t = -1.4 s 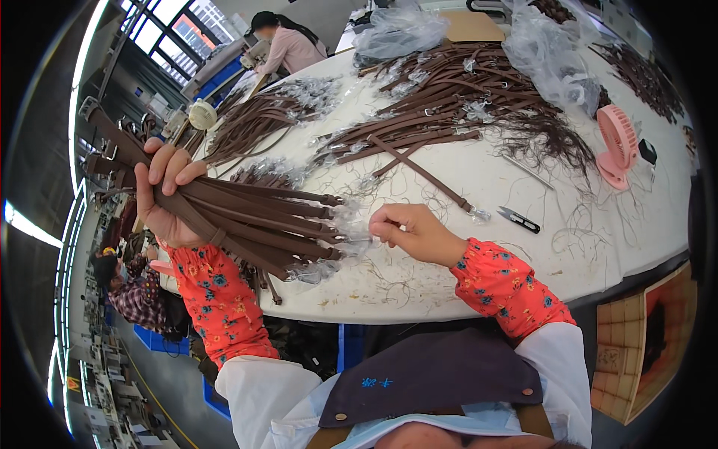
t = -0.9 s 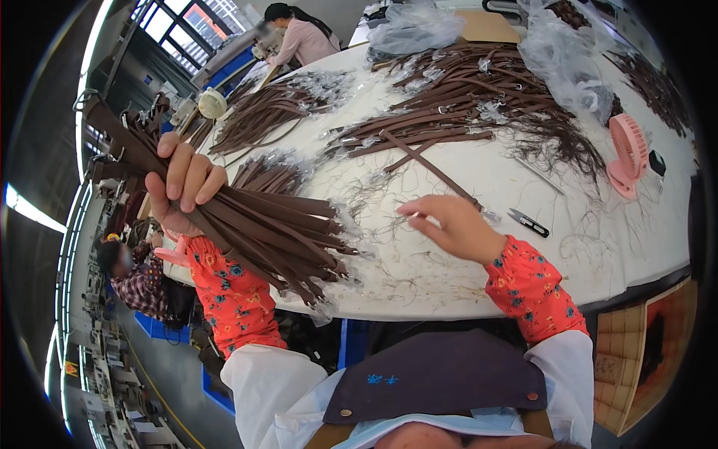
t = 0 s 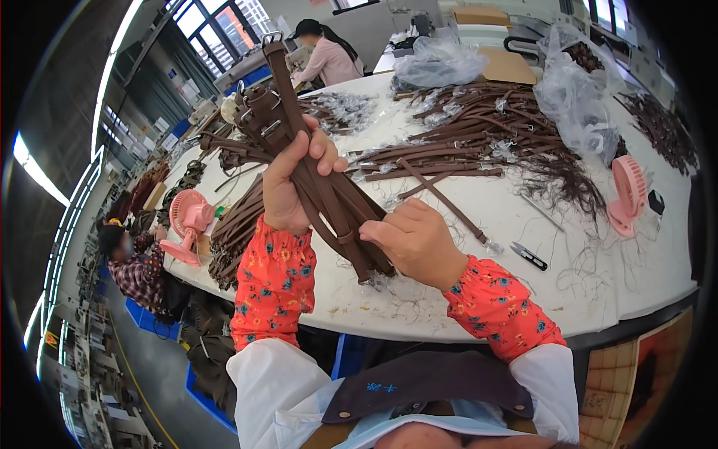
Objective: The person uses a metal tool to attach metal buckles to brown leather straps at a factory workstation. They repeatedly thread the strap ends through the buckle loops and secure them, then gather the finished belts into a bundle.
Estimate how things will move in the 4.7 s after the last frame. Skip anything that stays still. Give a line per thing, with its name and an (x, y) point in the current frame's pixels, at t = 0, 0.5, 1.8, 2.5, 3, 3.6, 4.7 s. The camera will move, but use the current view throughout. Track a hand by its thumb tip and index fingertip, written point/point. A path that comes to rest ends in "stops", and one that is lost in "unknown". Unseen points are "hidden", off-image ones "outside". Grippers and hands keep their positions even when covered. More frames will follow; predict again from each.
bundle of brown leather straps: (309, 168) (312, 168) (313, 166) (414, 136) (480, 103) (450, 95) (401, 167)
left hand: (295, 133)/(311, 120) (305, 136)/(318, 126) (309, 134)/(319, 123) (366, 176)/(403, 174) (405, 258)/(418, 248) (390, 267)/(406, 254) (410, 209)/(419, 171)
right hand: (371, 238)/(369, 230) (400, 229)/(390, 220) (485, 221)/(494, 184) (464, 141)/(451, 117) (528, 91)/(502, 77) (472, 106)/(463, 87) (429, 178)/(405, 156)

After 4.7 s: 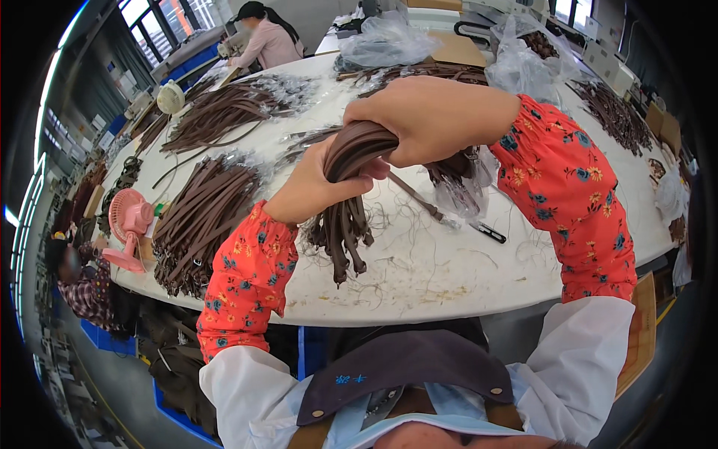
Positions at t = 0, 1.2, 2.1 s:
bundle of brown leather straps: (361, 144) (329, 180) (330, 185)
left hand: (373, 188)/(379, 148) (339, 182)/(344, 169) (337, 186)/(339, 169)
right hand: (393, 154)/(366, 132) (367, 220)/(366, 202) (368, 213)/(363, 200)

